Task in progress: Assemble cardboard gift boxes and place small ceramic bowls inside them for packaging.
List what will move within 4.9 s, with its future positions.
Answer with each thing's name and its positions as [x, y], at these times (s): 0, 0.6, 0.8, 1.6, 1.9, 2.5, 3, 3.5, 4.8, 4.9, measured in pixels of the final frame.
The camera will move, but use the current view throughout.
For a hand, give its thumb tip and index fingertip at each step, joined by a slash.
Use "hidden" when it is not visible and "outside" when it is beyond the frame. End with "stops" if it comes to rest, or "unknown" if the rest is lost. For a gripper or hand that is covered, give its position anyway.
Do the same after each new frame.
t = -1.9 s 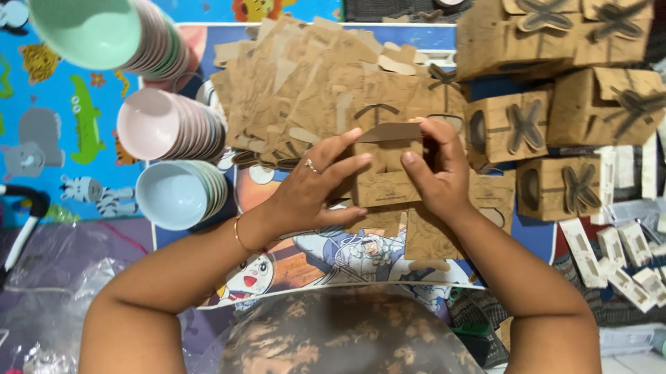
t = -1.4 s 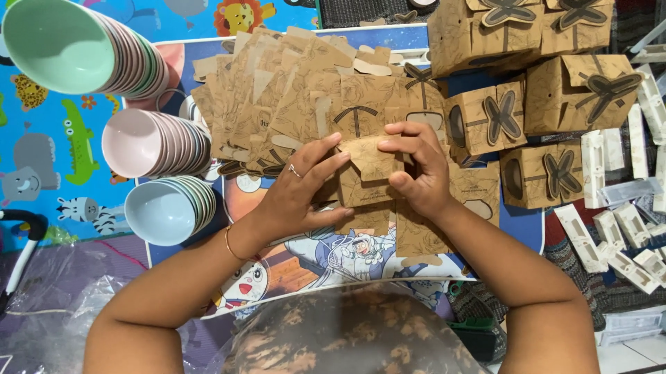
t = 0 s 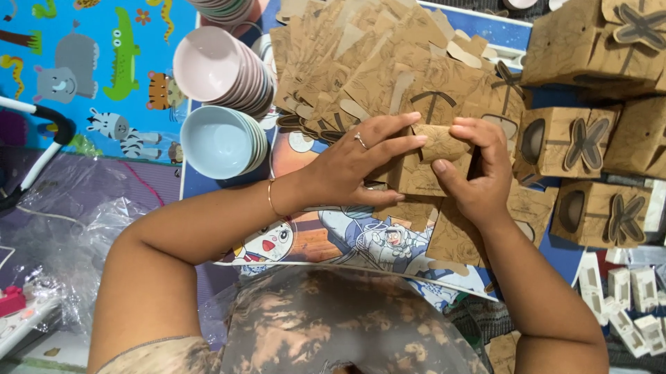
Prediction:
brown cardboard gift box: [435, 161] [437, 161] [437, 160] [438, 164] [438, 160] [429, 153] [426, 156] [426, 159] [490, 145] [438, 139]
left hand: [402, 198]/[424, 142] [404, 197]/[425, 143] [403, 197]/[428, 156] [403, 198]/[428, 152] [403, 197]/[428, 151] [404, 195]/[425, 150] [404, 190]/[423, 149] [405, 193]/[425, 150] [389, 159]/[382, 113] [380, 167]/[375, 117]
right hand: [435, 160]/[458, 128] [445, 151]/[455, 129] [447, 149]/[456, 130] [460, 151]/[453, 132] [470, 148]/[454, 131] [459, 143]/[452, 131] [461, 144]/[453, 133] [461, 144]/[454, 131] [513, 224]/[517, 223] [451, 219]/[450, 195]

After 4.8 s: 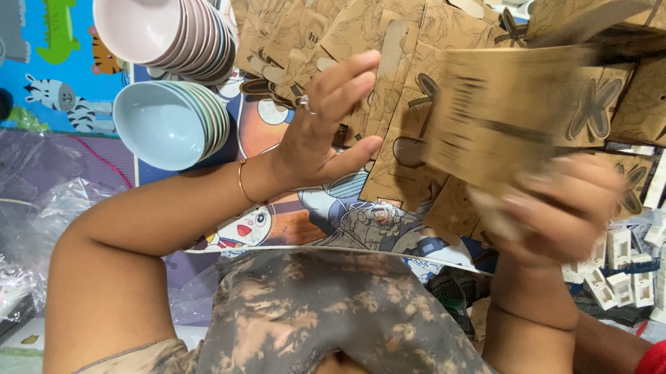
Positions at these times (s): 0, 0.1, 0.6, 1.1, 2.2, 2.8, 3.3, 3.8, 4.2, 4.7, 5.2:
brown cardboard gift box: [497, 119] [438, 115] [430, 116] [423, 113] [434, 108] [433, 149] [441, 133] [438, 126] stops
blue cartoon lap table: [364, 109] [364, 109] [364, 109] [364, 109] [364, 109] [364, 109] [364, 109] [364, 109] [364, 109] [383, 114] [380, 119]
left hand: [379, 136]/[370, 82] [369, 147]/[362, 87] [382, 172]/[382, 151] [349, 145]/[355, 151] [386, 143]/[392, 142] [391, 171]/[398, 163] [389, 180]/[394, 164] [308, 258]/[325, 247] [131, 242]/[112, 205] [164, 170]/[155, 149] [153, 175]/[188, 167]
right hand: [517, 209]/[522, 208] [449, 206]/[449, 178] [450, 166]/[477, 137] [495, 128]/[485, 118] [504, 115]/[533, 108] [469, 130]/[477, 157] [522, 133]/[528, 161] [637, 263]/[623, 272] [569, 259]/[590, 245] [562, 224]/[577, 208] [565, 224]/[557, 219]

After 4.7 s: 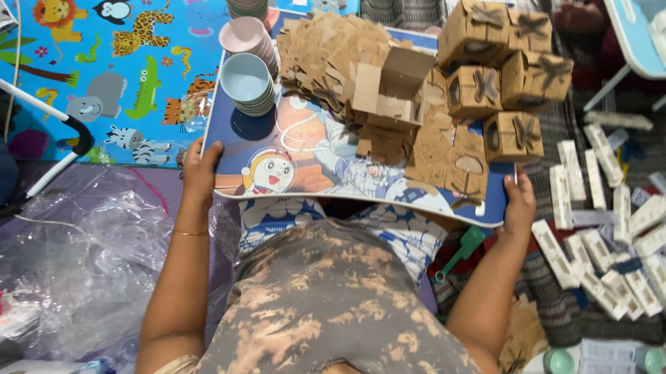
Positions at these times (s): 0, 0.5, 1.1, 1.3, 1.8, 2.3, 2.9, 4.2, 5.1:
brown cardboard gift box: [395, 91] [395, 91] [395, 91] [395, 91] [395, 91] [395, 91] [395, 91] [363, 146] [363, 144]
left hand: [219, 145]/[212, 137] [210, 148]/[231, 152] [209, 153]/[230, 160] [214, 148]/[234, 154] [208, 146]/[227, 156] [211, 151]/[224, 153] [366, 117]/[375, 102] [358, 166]/[352, 164] [262, 95]/[260, 95]
right hand: [506, 176]/[514, 168] [508, 176]/[503, 178] [510, 180]/[506, 181] [510, 172]/[507, 174] [510, 175]/[506, 176] [512, 175]/[514, 174] [424, 116]/[427, 105] [375, 167]/[378, 163] [437, 165]/[455, 142]

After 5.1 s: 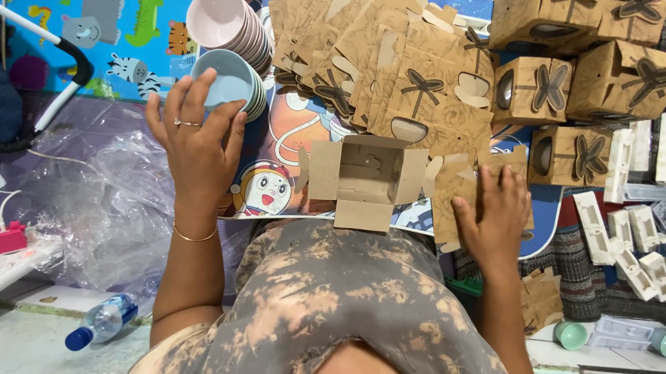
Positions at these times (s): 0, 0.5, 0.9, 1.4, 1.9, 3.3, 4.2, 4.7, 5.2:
brown cardboard gift box: [367, 177] [367, 177] [367, 177] [367, 177] [371, 179] [375, 184] stops
small light blue bowl: [222, 81] [220, 88] [361, 192] [440, 165] [470, 154] [459, 148] [380, 186] [370, 183] [371, 184]
left hand: [242, 110]/[241, 108] [244, 117]/[235, 111] [351, 223]/[351, 211] [311, 188]/[317, 155] [327, 211]/[289, 136] [346, 213]/[343, 163] [350, 207]/[345, 165] [350, 209]/[345, 166] [348, 217]/[346, 171]
right hand: [459, 196]/[487, 165] [461, 182]/[485, 150] [409, 222]/[418, 203] [439, 199]/[445, 199] [460, 179]/[468, 179] [447, 173]/[453, 171] [388, 217]/[388, 212] [366, 210]/[373, 201] [359, 217]/[365, 192]

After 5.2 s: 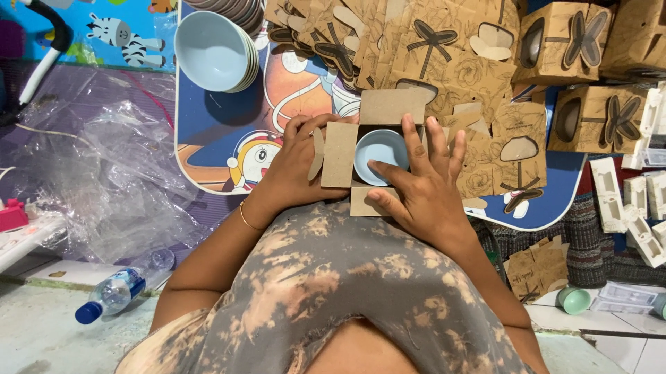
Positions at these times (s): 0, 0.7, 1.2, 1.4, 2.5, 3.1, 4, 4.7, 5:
left hand: [354, 191]/[352, 141] [354, 192]/[348, 141] [350, 191]/[345, 140] [351, 193]/[348, 140] [352, 190]/[351, 138] [356, 189]/[353, 116] [357, 202]/[346, 115] [366, 200]/[370, 141] [368, 207]/[361, 133]
right hand: [366, 192]/[372, 164] [456, 158]/[473, 133] [462, 152]/[471, 132] [430, 152]/[446, 114] [394, 178]/[394, 156] [391, 220]/[389, 167] [373, 167]/[378, 159] [429, 156]/[436, 148] [445, 163]/[471, 126]

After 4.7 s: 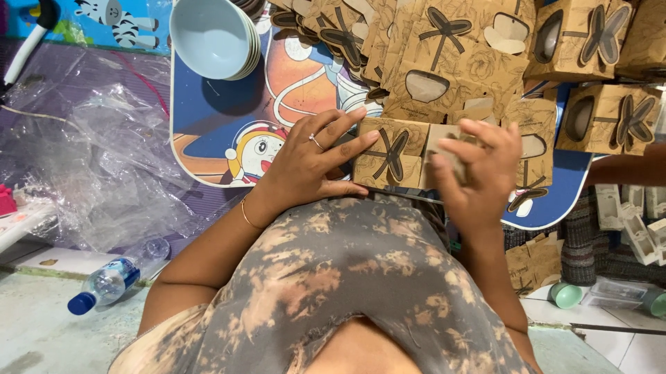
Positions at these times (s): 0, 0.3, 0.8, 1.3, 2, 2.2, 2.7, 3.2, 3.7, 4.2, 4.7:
brown cardboard gift box: [391, 154] [386, 149] [396, 156] [390, 155] [412, 100] [419, 61] [398, 71] stops
blue cartoon lap table: [383, 79] [383, 79] [383, 79] [383, 79] [383, 79] [383, 79] [383, 79] [389, 68] [391, 56] [387, 58] [385, 37]
left hand: [369, 197]/[377, 137] [372, 204]/[368, 128] [389, 180]/[399, 122] [381, 194]/[377, 138] [388, 119]/[380, 105] [372, 98]/[374, 43] [131, 0]/[184, 12] outside/[177, 1] outside outside [340, 166]/[331, 107]
right hand: [436, 153]/[444, 145] [454, 161]/[482, 123] [427, 157]/[451, 129] [419, 164]/[424, 148] [468, 105]/[475, 85] [476, 80]/[499, 48] outside/[639, 105] [660, 96]/[627, 105] [665, 89]/[636, 93] [657, 92]/[628, 99] [517, 130]/[537, 96]

